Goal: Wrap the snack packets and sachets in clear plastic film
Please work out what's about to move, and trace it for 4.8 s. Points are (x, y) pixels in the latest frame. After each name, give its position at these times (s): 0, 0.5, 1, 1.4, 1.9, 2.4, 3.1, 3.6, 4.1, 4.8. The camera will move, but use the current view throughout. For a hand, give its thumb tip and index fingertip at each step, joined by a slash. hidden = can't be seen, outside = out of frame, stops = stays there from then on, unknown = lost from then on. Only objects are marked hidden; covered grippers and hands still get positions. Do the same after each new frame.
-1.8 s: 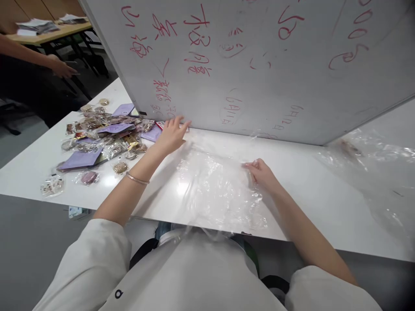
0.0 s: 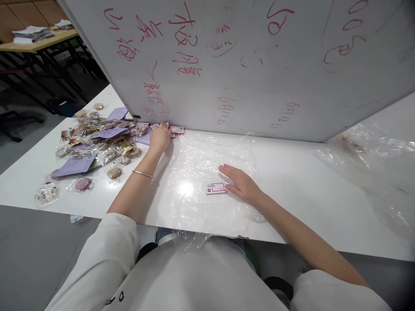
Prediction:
clear plastic film sheet: (211, 186) (211, 186) (214, 184) (214, 178) (214, 168) (215, 168) (216, 171) (213, 175) (218, 172) (198, 171)
red and white snack packet: (216, 188) (216, 188) (216, 188) (216, 188) (216, 188) (216, 188) (214, 170) (215, 177) hidden hidden
red and white snack packet: (166, 128) (218, 175) (219, 185) (219, 185) (219, 185) (219, 185) (214, 169) (216, 176) hidden hidden
left hand: (170, 127)/(164, 125) (210, 177)/(213, 169) (181, 242)/(202, 216) (186, 218)/(197, 216) (179, 177)/(181, 169) (180, 184)/(187, 181) (185, 177)/(187, 166) (180, 166)/(181, 166) (225, 193)/(228, 174) (186, 180)/(190, 176)
right hand: (225, 185)/(218, 168) (230, 180)/(224, 164) (252, 228)/(236, 209) (248, 203)/(241, 204) (244, 174)/(251, 167) (251, 184)/(242, 180) (246, 183)/(244, 170) (246, 171)/(248, 170) unknown

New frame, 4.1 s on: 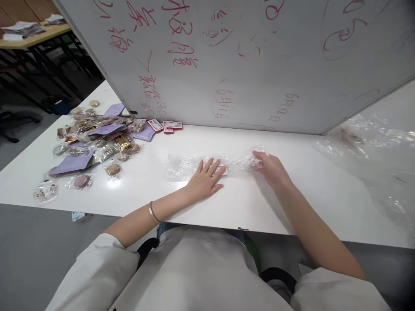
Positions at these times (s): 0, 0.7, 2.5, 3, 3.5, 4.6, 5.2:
clear plastic film sheet: (217, 166) (197, 166) (375, 165) hidden hidden hidden hidden
clear plastic film sheet: hidden hidden hidden (376, 173) (343, 167) (242, 176) (216, 166)
left hand: (224, 186)/(227, 168) (185, 174)/(189, 170) (217, 174)/(218, 170) (211, 173)/(215, 172) (214, 167)/(215, 170) (225, 167)/(218, 166) (166, 142)/(168, 145)

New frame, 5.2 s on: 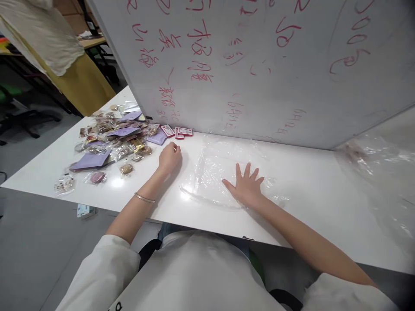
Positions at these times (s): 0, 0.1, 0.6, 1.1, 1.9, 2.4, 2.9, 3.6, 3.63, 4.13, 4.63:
clear plastic film sheet: (227, 173) (227, 173) (227, 173) (227, 173) (227, 173) (220, 168) (218, 164) (218, 164) (218, 163) (222, 167) (224, 167)
stack of red and white snack packets: (184, 132) (184, 132) (188, 133) (179, 130) (227, 191) (225, 188) (222, 184) (224, 180) (225, 180) (220, 173) (226, 175)
left hand: (177, 147)/(178, 149) (176, 141)/(173, 136) (183, 137)/(187, 132) (184, 133)/(179, 128) (224, 193)/(233, 186) (189, 188)/(193, 189) (188, 167)/(183, 174) (186, 172)/(188, 175) (186, 171)/(188, 174) (187, 166)/(186, 160) (201, 176)/(206, 176)
right hand: (223, 179)/(238, 165) (217, 176)/(234, 162) (246, 188)/(248, 175) (227, 207)/(224, 191) (247, 203)/(239, 203) (247, 198)/(240, 190) (252, 177)/(264, 185) (259, 180)/(251, 180) (259, 179)/(251, 180) (271, 172)/(277, 174) unknown

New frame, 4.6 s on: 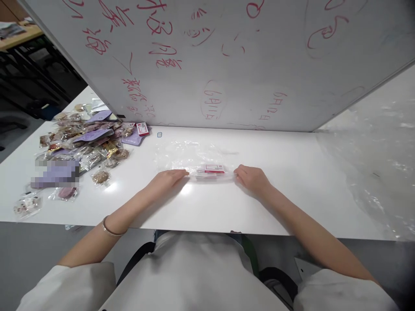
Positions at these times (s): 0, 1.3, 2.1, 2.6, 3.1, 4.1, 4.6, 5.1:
clear plastic film sheet: (206, 164) (210, 170) (210, 172) (227, 171) (224, 166) (282, 160) outside hidden
stack of red and white snack packets: (211, 171) hidden (206, 175) hidden hidden (285, 161) outside hidden
left hand: (183, 177)/(189, 176) (174, 182)/(171, 178) (184, 173)/(186, 167) (223, 182)/(229, 168) (224, 190)/(225, 174) (195, 162)/(202, 165) (202, 163)/(207, 166) (201, 164)/(206, 166)

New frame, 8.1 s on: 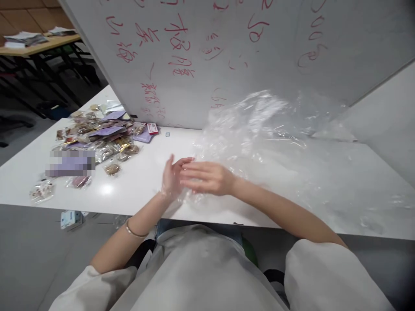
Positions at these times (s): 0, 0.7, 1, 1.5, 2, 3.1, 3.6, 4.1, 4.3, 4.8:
large clear plastic film sheet: (240, 151) (195, 171) (183, 181) (175, 172) (184, 177) (177, 168) (177, 168) (177, 168) (177, 168) (184, 170)
purple sachet: (143, 136) (143, 136) (143, 136) (143, 136) (143, 136) (130, 120) (166, 176) (162, 177) stops
purple sachet: (71, 165) (71, 165) (71, 165) (71, 165) (71, 165) (71, 165) (71, 165) (84, 160) (103, 154) (183, 182)
left hand: (184, 154)/(200, 164) (170, 173)/(167, 174) (146, 179)/(150, 186) (165, 227)/(162, 242) (177, 170)/(176, 156) (129, 138)/(140, 130) (135, 182)/(143, 170) (83, 163)/(85, 155) (102, 163)/(103, 148) (180, 220)/(186, 193)
right hand: (191, 193)/(183, 183) (192, 198)/(190, 195) (187, 158)/(186, 172) (198, 138)/(205, 121) (207, 160)/(217, 137) (183, 169)/(183, 150) (192, 186)/(177, 185) (196, 186)/(180, 185) (195, 186)/(181, 182) (203, 205)/(200, 206)

